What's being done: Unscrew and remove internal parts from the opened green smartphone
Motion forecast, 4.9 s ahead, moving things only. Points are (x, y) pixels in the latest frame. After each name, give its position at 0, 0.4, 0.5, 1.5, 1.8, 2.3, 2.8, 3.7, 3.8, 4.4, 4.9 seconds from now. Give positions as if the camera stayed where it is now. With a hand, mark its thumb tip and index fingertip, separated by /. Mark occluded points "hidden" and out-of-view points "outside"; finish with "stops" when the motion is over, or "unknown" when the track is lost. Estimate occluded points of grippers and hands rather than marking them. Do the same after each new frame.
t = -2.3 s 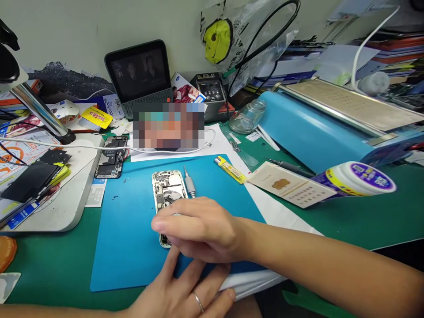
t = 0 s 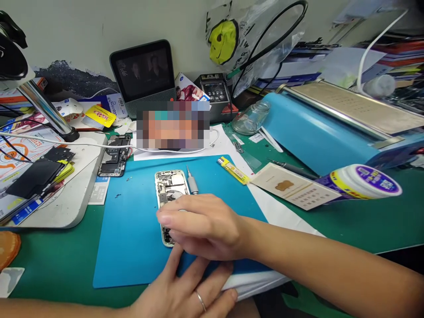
dark gray precision screwdriver: hidden hidden hidden (175, 227) (175, 227) (176, 219) (181, 207) (177, 221) hidden hidden hidden
left hand: (216, 300)/(231, 288) (217, 299)/(232, 288) (217, 299)/(233, 289) (218, 299)/(232, 289) (220, 300)/(233, 290) (218, 303)/(234, 289) (224, 309)/(237, 291) (219, 311)/(237, 291) (221, 311)/(238, 291) (220, 301)/(231, 289) (219, 301)/(232, 287)
right hand: (174, 232)/(157, 226) (175, 231)/(158, 227) (175, 231)/(158, 227) (175, 228)/(158, 222) (174, 232)/(158, 222) (179, 223)/(162, 215) (181, 214)/(168, 190) (179, 237)/(165, 219) (175, 246)/(165, 232) (178, 236)/(162, 232) (179, 229)/(161, 226)

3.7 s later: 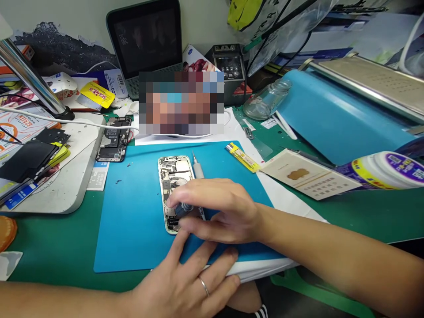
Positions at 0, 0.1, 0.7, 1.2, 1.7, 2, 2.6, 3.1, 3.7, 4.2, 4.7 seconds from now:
dark gray precision screwdriver: (184, 208) hidden hidden hidden (186, 194) (188, 196) (183, 207) (185, 197) (187, 200) (195, 196) (188, 197)
left hand: (220, 294)/(239, 276) (221, 294)/(239, 276) (221, 285)/(232, 273) (220, 284)/(233, 272) (224, 292)/(238, 276) stops
right hand: (185, 225)/(171, 206) (181, 235)/(170, 220) (184, 224)/(166, 220) (184, 216)/(166, 214) (182, 204)/(169, 179) (184, 204)/(173, 179) (189, 207)/(168, 201) (186, 204)/(172, 181) (187, 208)/(174, 186) (191, 203)/(178, 178) (183, 203)/(172, 185)

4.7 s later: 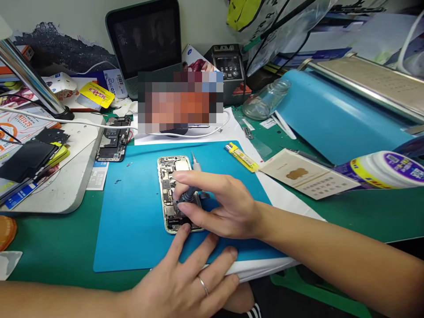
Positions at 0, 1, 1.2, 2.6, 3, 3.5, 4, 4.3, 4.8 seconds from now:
left hand: (224, 295)/(238, 277) (223, 295)/(239, 276) (224, 295)/(240, 276) (221, 309)/(240, 281) stops
right hand: (182, 203)/(170, 184) (183, 199)/(171, 183) (182, 200)/(173, 181) (173, 208)/(169, 209) (173, 207)/(169, 205) (174, 204)/(166, 200) (172, 208)/(165, 197) (172, 212)/(168, 203) (172, 210)/(165, 203)

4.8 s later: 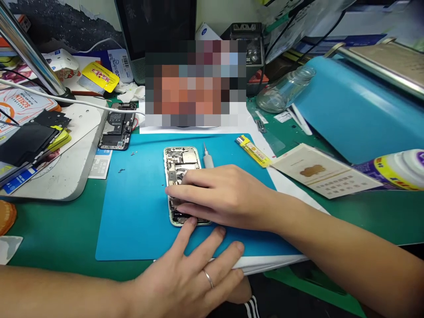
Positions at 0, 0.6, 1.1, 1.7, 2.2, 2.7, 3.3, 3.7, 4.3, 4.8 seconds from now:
left hand: (221, 298)/(243, 273) (229, 293)/(245, 273) (173, 209)/(168, 205) (170, 203)/(174, 199) (172, 193)/(174, 193) (171, 192)/(173, 189) (169, 192)/(174, 191) (169, 194)/(175, 191) (175, 199)/(175, 189) (171, 197)/(174, 187)
right hand: (178, 202)/(171, 194) (180, 196)/(170, 188) (180, 196)/(169, 185) (182, 189)/(174, 178) (188, 183)/(177, 178) (185, 187)/(176, 183) (186, 187)/(175, 182) (185, 188)/(177, 182) (186, 189)/(178, 184) (181, 196)/(181, 188)

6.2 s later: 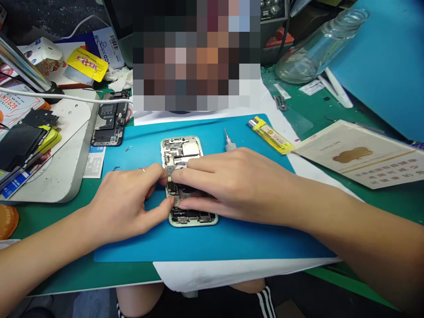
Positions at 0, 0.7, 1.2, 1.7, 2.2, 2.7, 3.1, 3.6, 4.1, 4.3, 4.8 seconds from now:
right hand: (178, 196)/(178, 185) (178, 187)/(183, 186) (177, 188)/(182, 186) (176, 189)/(182, 186) (176, 188)/(182, 187) (192, 201)/(188, 203) (195, 204)/(183, 199) (196, 205)/(190, 201) (192, 199)/(193, 202) (193, 199)/(193, 203) (192, 202)/(191, 205)

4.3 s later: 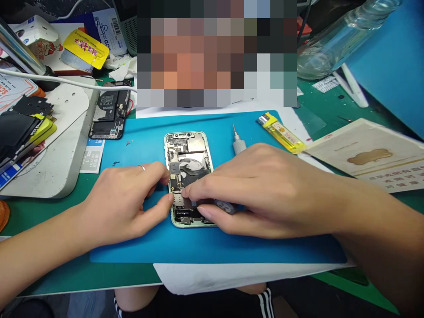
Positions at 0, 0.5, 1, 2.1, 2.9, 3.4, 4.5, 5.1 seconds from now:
dark gray precision screwdriver: (221, 205) (221, 209) (226, 211) hidden (196, 183) (196, 183) (198, 182) (296, 129)
right hand: (199, 198)/(198, 203) (198, 202)/(196, 204) (197, 202)/(200, 204) (198, 179)/(202, 192) (181, 186)/(192, 184) (180, 186)/(193, 185) (179, 182)/(194, 184) (243, 146)/(209, 101)

